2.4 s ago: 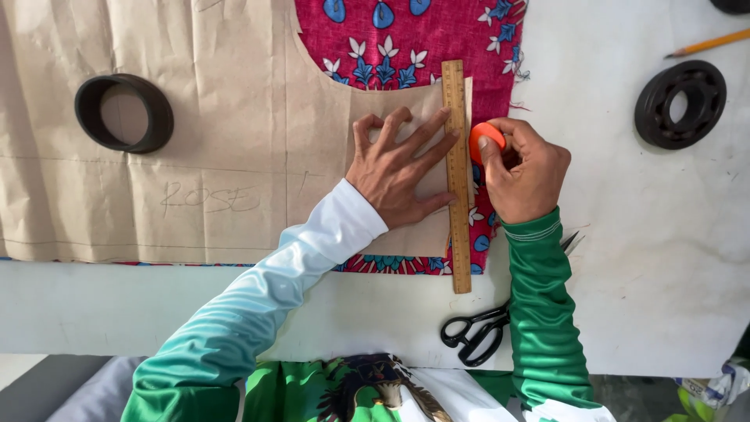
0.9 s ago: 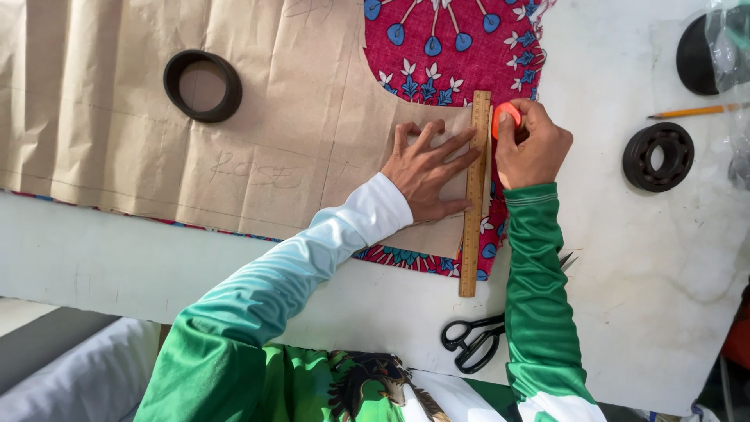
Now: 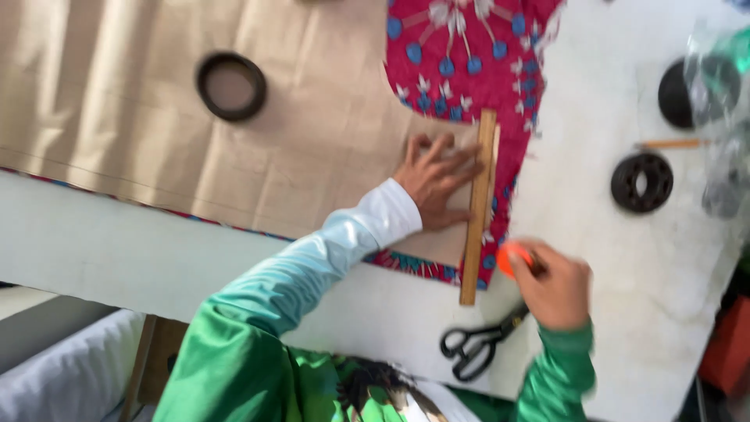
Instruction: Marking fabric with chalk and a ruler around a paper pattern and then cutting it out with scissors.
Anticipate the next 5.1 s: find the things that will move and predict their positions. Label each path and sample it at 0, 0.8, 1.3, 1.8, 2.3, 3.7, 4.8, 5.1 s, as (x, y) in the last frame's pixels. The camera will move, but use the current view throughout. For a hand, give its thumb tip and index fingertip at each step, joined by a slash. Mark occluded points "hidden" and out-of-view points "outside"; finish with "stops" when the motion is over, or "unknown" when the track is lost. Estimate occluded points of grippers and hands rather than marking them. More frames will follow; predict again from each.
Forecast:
wooden ruler: (478, 207) (479, 217) (543, 238) (568, 256) (576, 258) (490, 182) (496, 176) (496, 173)
orange tailor's chalk: (514, 259) (490, 310) (550, 357) (570, 360) (552, 350) (499, 289) (521, 253) (523, 185)
left hand: (468, 219)/(483, 165) (485, 217)/(478, 151) (476, 194)/(463, 180) (472, 195)/(463, 180) (469, 193)/(472, 173) (473, 189)/(471, 168) (481, 207)/(489, 158) (481, 208)/(488, 157)
right hand: (513, 251)/(515, 245) (466, 291)/(482, 298) (541, 330)/(538, 328) (570, 333)/(564, 332) (556, 325)/(550, 332) (491, 267)/(494, 253) (528, 254)/(539, 227) (520, 183)/(529, 173)

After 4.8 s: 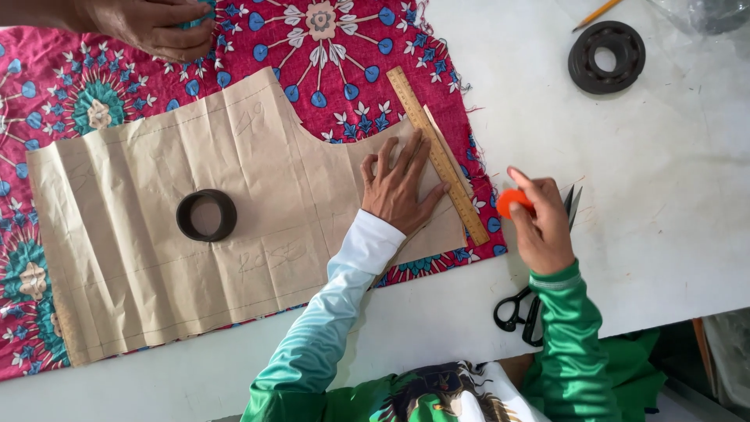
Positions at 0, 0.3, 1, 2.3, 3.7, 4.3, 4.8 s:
wooden ruler: (438, 156) (438, 153) (433, 151) (436, 159) (437, 172) stops
orange tailor's chalk: (513, 204) (478, 143) (445, 121) (432, 74) (453, 341) (457, 327) (444, 326)
left hand: (448, 187)/(428, 142) (449, 187)/(428, 140) (445, 184)/(426, 138) (444, 189)/(424, 144) (416, 387)/(427, 376) (397, 383)/(386, 383) unknown
right hand: (520, 201)/(516, 170) (473, 143)/(477, 128) (441, 119)/(433, 104) (432, 66)/(427, 50) (441, 323)/(448, 344) (444, 308)/(453, 324) (430, 310)/(444, 328)

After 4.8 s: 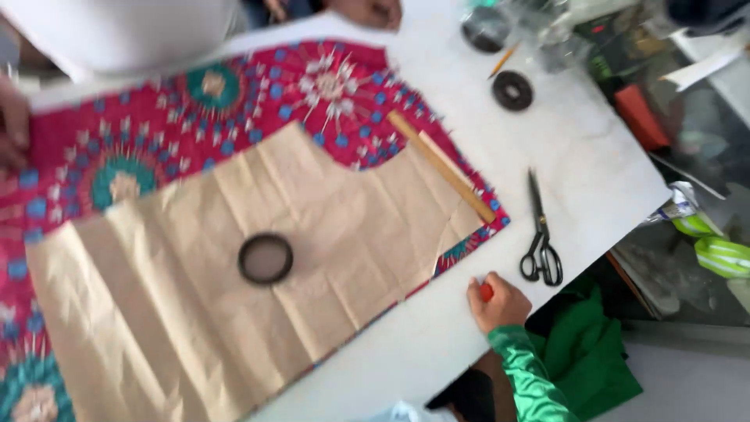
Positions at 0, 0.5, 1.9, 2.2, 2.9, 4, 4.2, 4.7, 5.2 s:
wooden ruler: (442, 168) (442, 168) (442, 168) (442, 168) (442, 168) (460, 179) (523, 167) (581, 171) (555, 172)
orange tailor's chalk: (485, 292) (495, 277) (498, 279) (508, 277) hidden (490, 283) stops
brown paper pattern: (258, 264) (258, 264) (258, 264) (258, 264) (258, 264) (265, 264) (261, 266) (268, 278) (236, 282)
right hand: (471, 281)/(488, 291) (478, 275)/(489, 258) (491, 261)/(506, 268) (492, 263)/(504, 276) (477, 278)/(478, 271) (494, 211)/(498, 208) (543, 217)/(547, 221) (581, 228)/(578, 229) (525, 272)/(542, 244)

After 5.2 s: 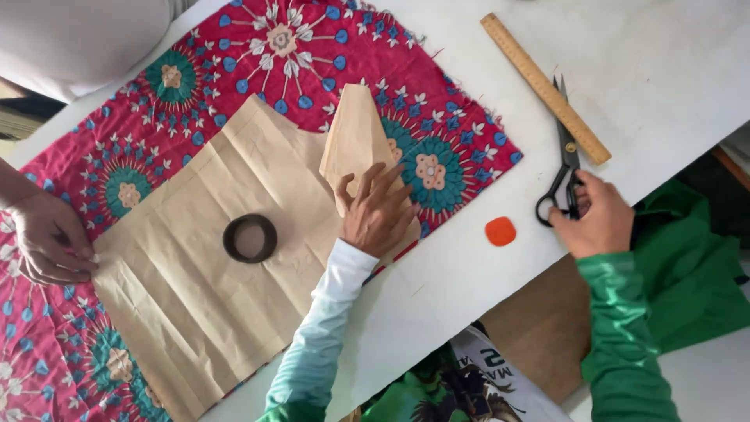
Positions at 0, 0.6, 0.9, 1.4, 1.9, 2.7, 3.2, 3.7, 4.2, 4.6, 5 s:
black tailor's scissors: (570, 156) (651, 172) (585, 271) (420, 322) (414, 292) (421, 291) (422, 294) stops
brown paper pattern: (240, 252) (236, 233) (243, 230) (242, 229) (249, 227) (250, 228) stops
left hand: (416, 200)/(409, 191) (401, 201)/(398, 189) (395, 200)/(394, 191) (384, 203)/(406, 195) (386, 203)/(405, 192) (385, 201)/(405, 191) (390, 196)/(406, 191) (366, 196)/(365, 190) (397, 214)/(414, 214) (411, 212)/(407, 208) (410, 211)/(415, 201)
right hand: (553, 208)/(578, 170) (671, 222)/(673, 175) (606, 340)/(605, 291) (421, 379)/(435, 341) (400, 347)/(425, 313) (402, 343)/(431, 312) (405, 345)/(434, 312) stops

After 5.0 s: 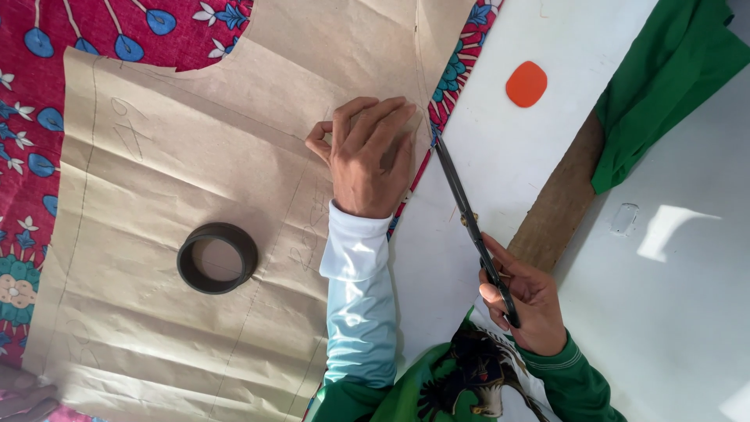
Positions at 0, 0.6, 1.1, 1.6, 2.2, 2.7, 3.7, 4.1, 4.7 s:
orange tailor's chalk: (526, 84) (526, 84) (526, 84) (526, 84) (526, 84) (514, 87) outside outside outside
black tailor's scissors: (471, 224) (466, 226) (468, 225) (626, 73) (593, 4) outside stops
left hand: (409, 129)/(414, 112) (411, 132)/(414, 117) (410, 131)/(414, 122) (409, 132)/(416, 121) outside outside outside outside outside
right hand: (483, 289)/(484, 236) (476, 294)/(480, 241) (481, 294)/(487, 243) (599, 142)/(629, 108) (541, 89)/(560, 52) (509, 112)/(511, 77) outside outside outside

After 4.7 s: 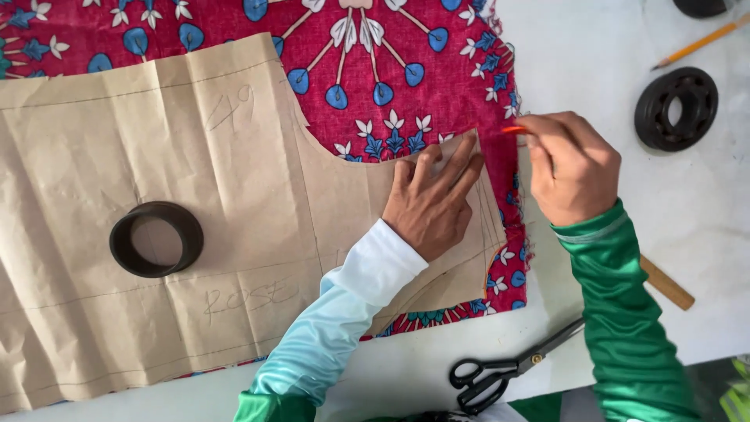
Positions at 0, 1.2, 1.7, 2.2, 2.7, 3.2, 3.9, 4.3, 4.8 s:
orange tailor's chalk: (514, 129) (607, 342) (607, 342) (607, 342) hidden hidden hidden hidden hidden
black tailor's scissors: (526, 362) (530, 360) (520, 360) (489, 384) (340, 419) outside (329, 400) (336, 394) (333, 393)
brown paper pattern: (176, 240) (139, 227) (139, 226) (149, 205) (131, 209) (152, 191) (149, 203) stops
left hand: (460, 202)/(479, 157) (351, 310)/(342, 309) (406, 350)/(436, 335) (390, 334)/(383, 311) (302, 380)/(297, 364) (346, 317)/(376, 328) (350, 321)/(368, 333) stops
right hand: (541, 131)/(523, 124) (488, 371)/(525, 369) (464, 366)/(507, 371) (437, 394)/(480, 395) outside outside outside/(325, 421) outside/(333, 417) outside/(328, 416)

